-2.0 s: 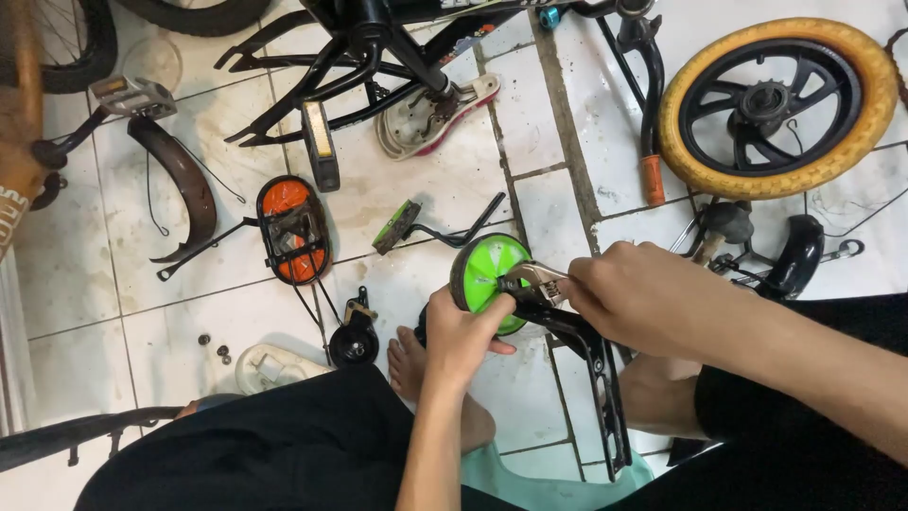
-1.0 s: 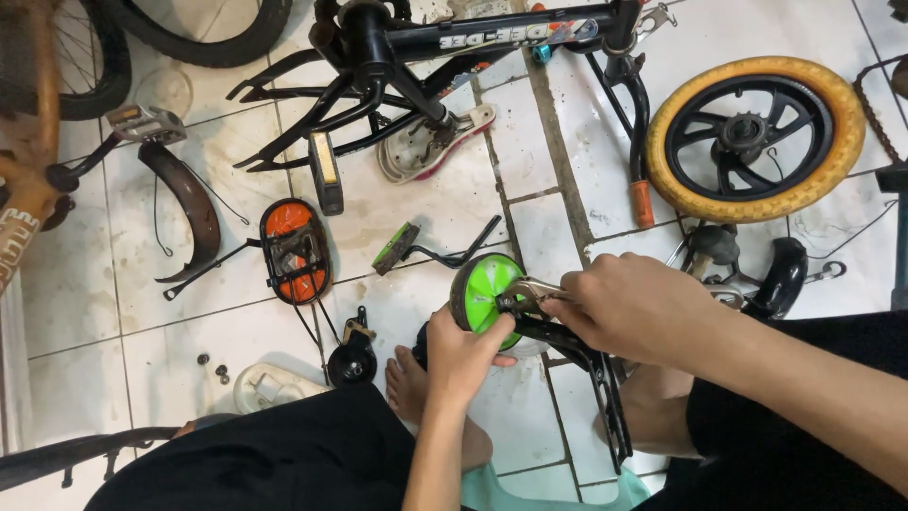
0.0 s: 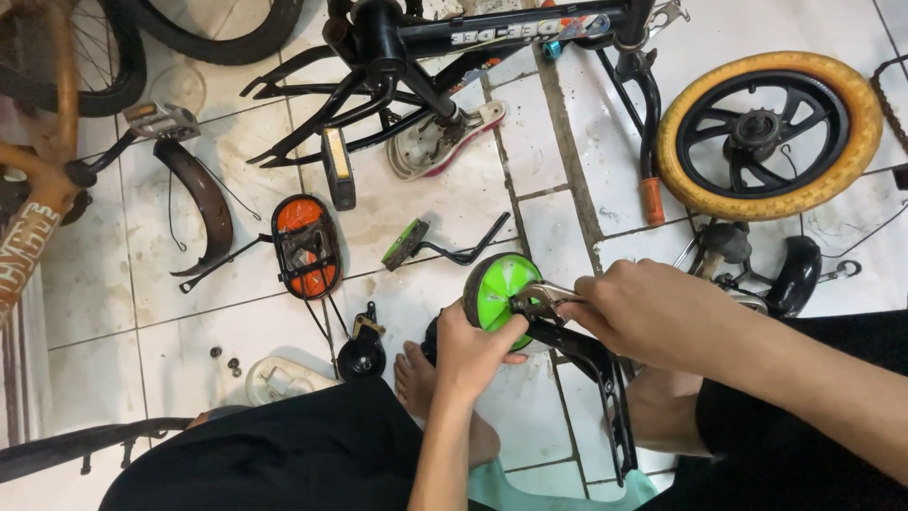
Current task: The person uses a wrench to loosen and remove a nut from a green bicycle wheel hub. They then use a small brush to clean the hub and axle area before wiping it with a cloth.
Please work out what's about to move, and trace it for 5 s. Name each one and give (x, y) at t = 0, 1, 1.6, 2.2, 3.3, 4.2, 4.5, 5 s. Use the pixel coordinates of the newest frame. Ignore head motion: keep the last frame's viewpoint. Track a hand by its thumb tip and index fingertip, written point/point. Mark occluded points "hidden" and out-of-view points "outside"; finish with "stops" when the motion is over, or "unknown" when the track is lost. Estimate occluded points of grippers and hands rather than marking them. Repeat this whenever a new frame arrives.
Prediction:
green training wheel with black bracket: (518, 307) (522, 300) (520, 285) (512, 294) (504, 290) (499, 298) (500, 298) (496, 291)
silver adjustable wrench: (585, 304) (588, 306) (581, 308) (594, 313) (604, 309) (606, 297) (605, 297) (582, 309)
left hand: (521, 323)/(510, 313) (535, 324)/(503, 288) (521, 316)/(505, 293) (506, 320)/(500, 306) (508, 312)/(492, 308) (508, 311)/(492, 305) (512, 297)/(492, 288) (504, 285)/(484, 285)
right hand: (576, 308)/(600, 316) (567, 309)/(594, 315) (568, 312)/(590, 325) (570, 324)/(615, 329) (580, 310)/(582, 306) (556, 303)/(591, 311) (553, 304)/(591, 314) (559, 307)/(581, 320)

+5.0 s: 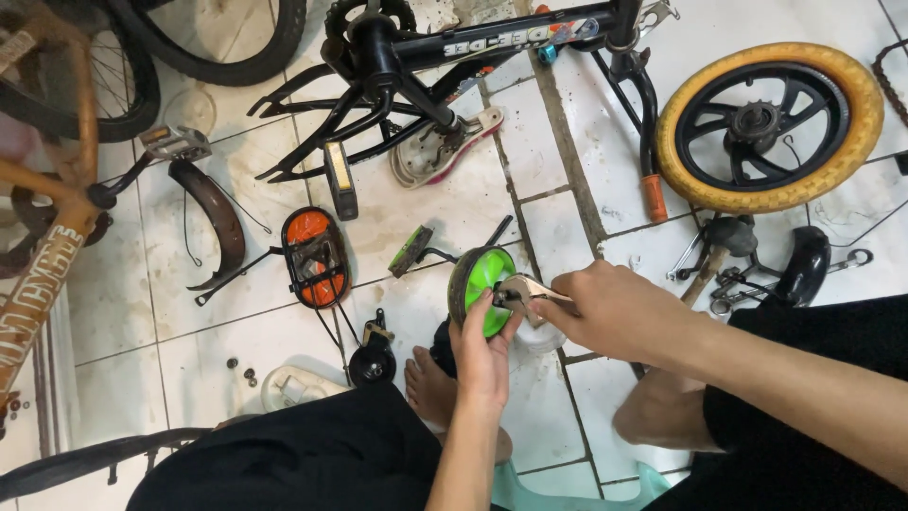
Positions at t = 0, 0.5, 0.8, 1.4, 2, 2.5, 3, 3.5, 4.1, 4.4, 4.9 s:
green training wheel with black bracket: (488, 290) (489, 287) (490, 287) (491, 287) (488, 283) (485, 285) (466, 288) (457, 283) (461, 273) stops
silver adjustable wrench: (570, 304) (568, 306) (569, 305) (571, 310) (576, 306) (576, 305) (559, 317) (553, 342) (552, 331) stops
left hand: (494, 282)/(478, 285) (497, 283)/(480, 289) (498, 280)/(484, 284) (497, 280)/(486, 287) (512, 293)/(491, 280) (517, 302)/(489, 283) (487, 298)/(470, 280) (456, 312)/(483, 285) (464, 292)/(473, 285) (460, 293)/(469, 279) (463, 301)/(479, 289)
right hand: (547, 302)/(571, 315) (556, 300)/(575, 322) (550, 300)/(580, 326) (557, 304)/(583, 335) (549, 302)/(588, 335) (546, 298)/(583, 340) (527, 312)/(563, 360) (518, 320)/(541, 369) (521, 311)/(537, 356) (523, 306)/(530, 351) (520, 305)/(540, 353)

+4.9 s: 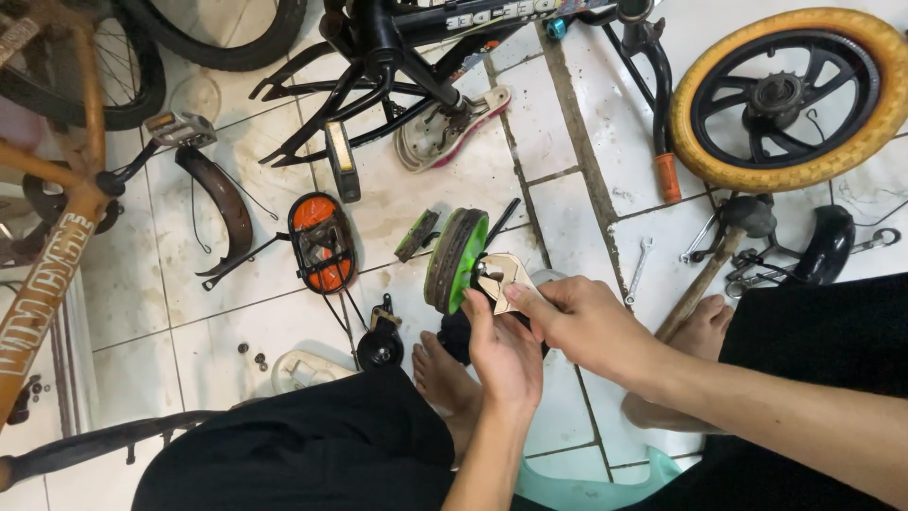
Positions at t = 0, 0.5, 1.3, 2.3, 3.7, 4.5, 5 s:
green training wheel with black bracket: (461, 263) (458, 261) (461, 261) (466, 260) (487, 249) stops
silver adjustable wrench: (552, 317) (551, 312) (550, 309) (557, 304) (576, 305) stops
left hand: (466, 289)/(483, 276) (464, 288)/(477, 271) (469, 285)/(480, 266) (473, 279)/(481, 277) (526, 284)/(549, 300) (532, 287)/(547, 304) (518, 290)/(542, 309)
right hand: (522, 292)/(543, 342) (529, 288)/(540, 336) (528, 286)/(538, 331) (526, 282)/(549, 332) (532, 276)/(552, 317) stops

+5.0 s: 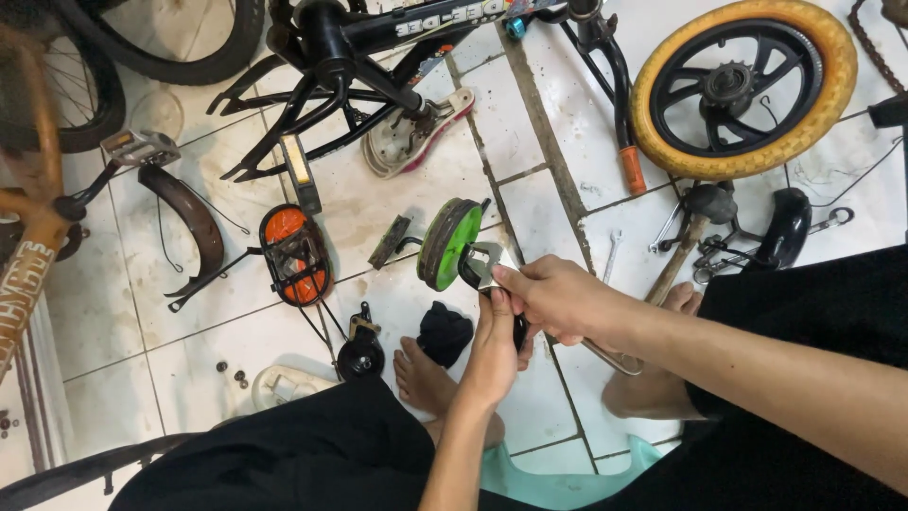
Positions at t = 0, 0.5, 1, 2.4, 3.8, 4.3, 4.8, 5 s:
green training wheel with black bracket: (458, 251) (459, 251) (465, 247) (479, 255) (476, 257) (480, 246) stops
silver adjustable wrench: (545, 305) (545, 305) (548, 296) (556, 299) (574, 259) (567, 269) stops
left hand: (486, 289)/(512, 306) (493, 288)/(517, 301) (521, 293)/(527, 301) (531, 332)/(513, 321) (535, 317)/(513, 310) stops
right hand: (502, 271)/(519, 311) (504, 273)/(517, 311) (512, 267)/(524, 302) (509, 276)/(532, 313) (532, 245)/(564, 254) (528, 254)/(553, 279) (528, 251)/(547, 274) (528, 250)/(543, 272)

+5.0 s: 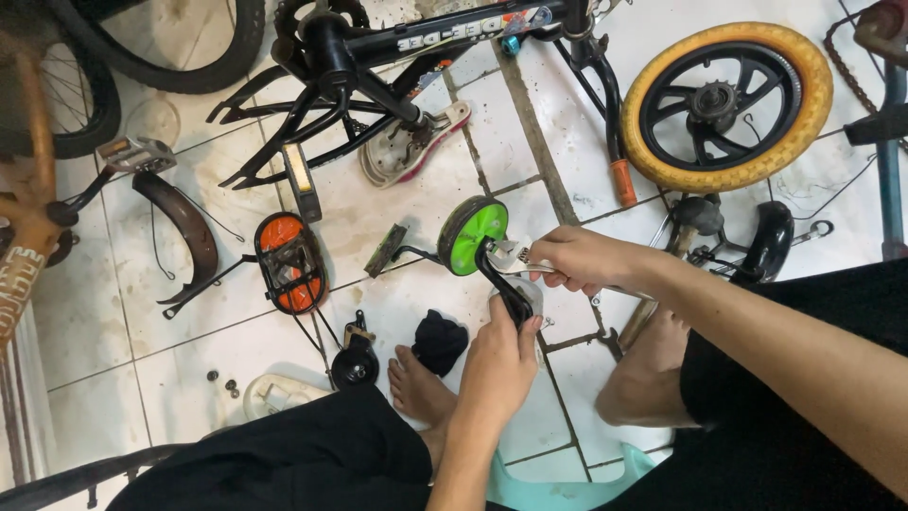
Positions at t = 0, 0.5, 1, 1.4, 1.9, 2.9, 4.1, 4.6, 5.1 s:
right hand: (525, 257)/(540, 279) (519, 253)/(539, 281) (522, 251)/(534, 281) (528, 255)/(532, 278) (524, 251)/(530, 276) (522, 257)/(528, 277) (519, 254)/(524, 278) (521, 255)/(523, 279) (515, 235)/(526, 282)

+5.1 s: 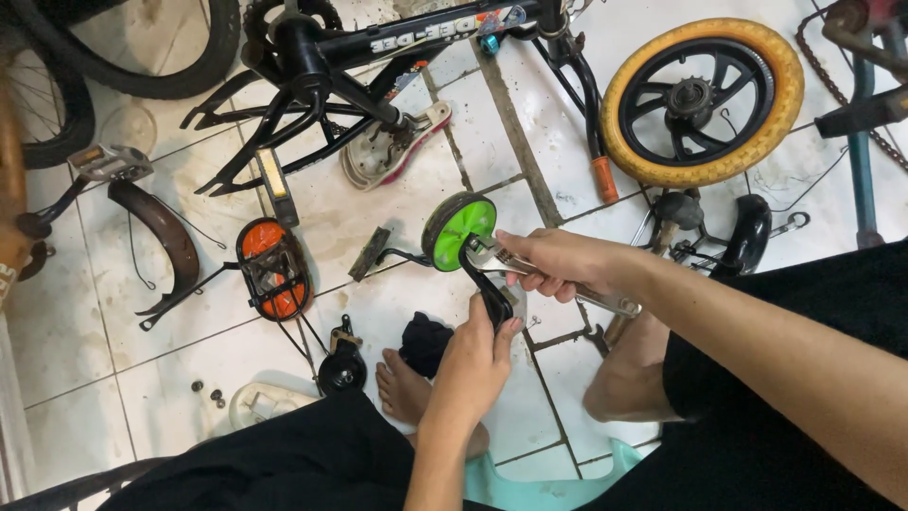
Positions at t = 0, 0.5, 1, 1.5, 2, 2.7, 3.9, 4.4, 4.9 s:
right hand: (498, 235)/(511, 282) (495, 248)/(520, 285) (510, 253)/(501, 278) (503, 259)/(522, 274) (500, 246)/(525, 274) (500, 246)/(509, 279) (500, 276)/(509, 220) (534, 274)/(508, 223) (504, 276)/(521, 234)

